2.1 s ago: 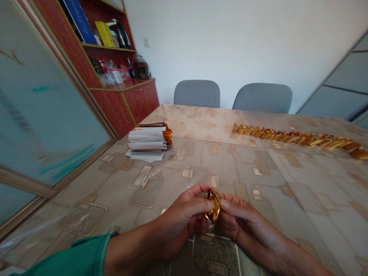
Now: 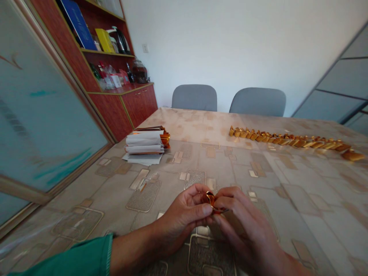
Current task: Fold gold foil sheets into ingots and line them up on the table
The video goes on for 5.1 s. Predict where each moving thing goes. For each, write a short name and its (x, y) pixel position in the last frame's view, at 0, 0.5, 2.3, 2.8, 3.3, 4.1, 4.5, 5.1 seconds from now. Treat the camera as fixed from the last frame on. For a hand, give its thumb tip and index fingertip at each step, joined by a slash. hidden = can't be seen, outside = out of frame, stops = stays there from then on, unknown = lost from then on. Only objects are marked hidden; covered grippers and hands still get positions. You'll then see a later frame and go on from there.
folded gold foil ingot: (214, 202) (242, 174) (345, 149) hidden hidden (354, 157) stops
gold foil sheet with white back: (149, 130) (149, 130) (149, 130) (149, 130) (154, 129) (200, 181) (232, 189) (217, 237)
right hand: (218, 216)/(211, 214) (242, 180)/(242, 178) (338, 146)/(349, 152) unknown

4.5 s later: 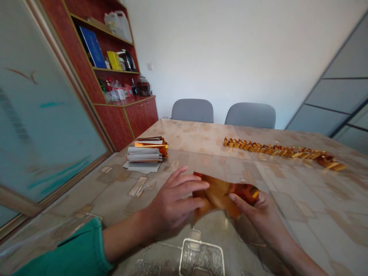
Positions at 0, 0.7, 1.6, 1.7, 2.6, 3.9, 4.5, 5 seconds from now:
gold foil sheet with white back: (221, 195) (209, 244) (205, 223) (204, 222) (212, 217) stops
left hand: (199, 207)/(207, 207) (192, 256)/(196, 247) outside/(224, 242) outside/(224, 242) (212, 271)/(220, 235) outside/(222, 232) outside/(207, 228) (186, 272)/(202, 234)
right hand: (228, 193)/(224, 193) (245, 267)/(222, 250) (222, 215)/(228, 227) (223, 213)/(228, 225) (223, 207)/(233, 216) (224, 249)/(215, 234) (234, 253)/(223, 234) (215, 255)/(209, 228)

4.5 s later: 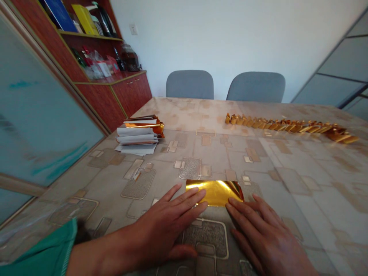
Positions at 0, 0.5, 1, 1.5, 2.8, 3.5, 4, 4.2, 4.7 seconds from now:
left hand: (193, 256)/(209, 206) (188, 244)/(203, 211) (192, 237)/(205, 208) (196, 212)/(202, 203) (195, 196)/(194, 199) (194, 193)/(189, 194) (194, 193)/(188, 192) (193, 193)/(188, 193) (191, 190)/(185, 192)
right hand: (236, 228)/(225, 210) (217, 228)/(211, 205) (246, 220)/(237, 217) (224, 207)/(230, 205) (206, 205)/(212, 211) (207, 194)/(213, 208) (208, 193)/(214, 205) (208, 192)/(214, 203) (210, 193)/(213, 201)

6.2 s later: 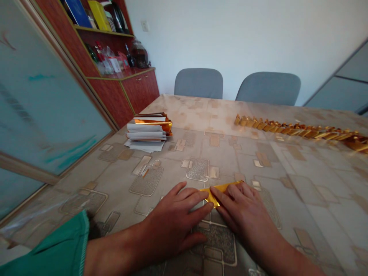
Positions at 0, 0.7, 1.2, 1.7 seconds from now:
gold foil sheet with white back: (217, 193) (215, 194) (218, 188) (212, 187)
left hand: (205, 242)/(214, 209) (205, 232)/(219, 206) (205, 195)/(208, 191) (192, 208)/(208, 192)
right hand: (216, 204)/(211, 191) (221, 197)/(212, 188) (230, 211)/(222, 200) (216, 192)/(214, 192)

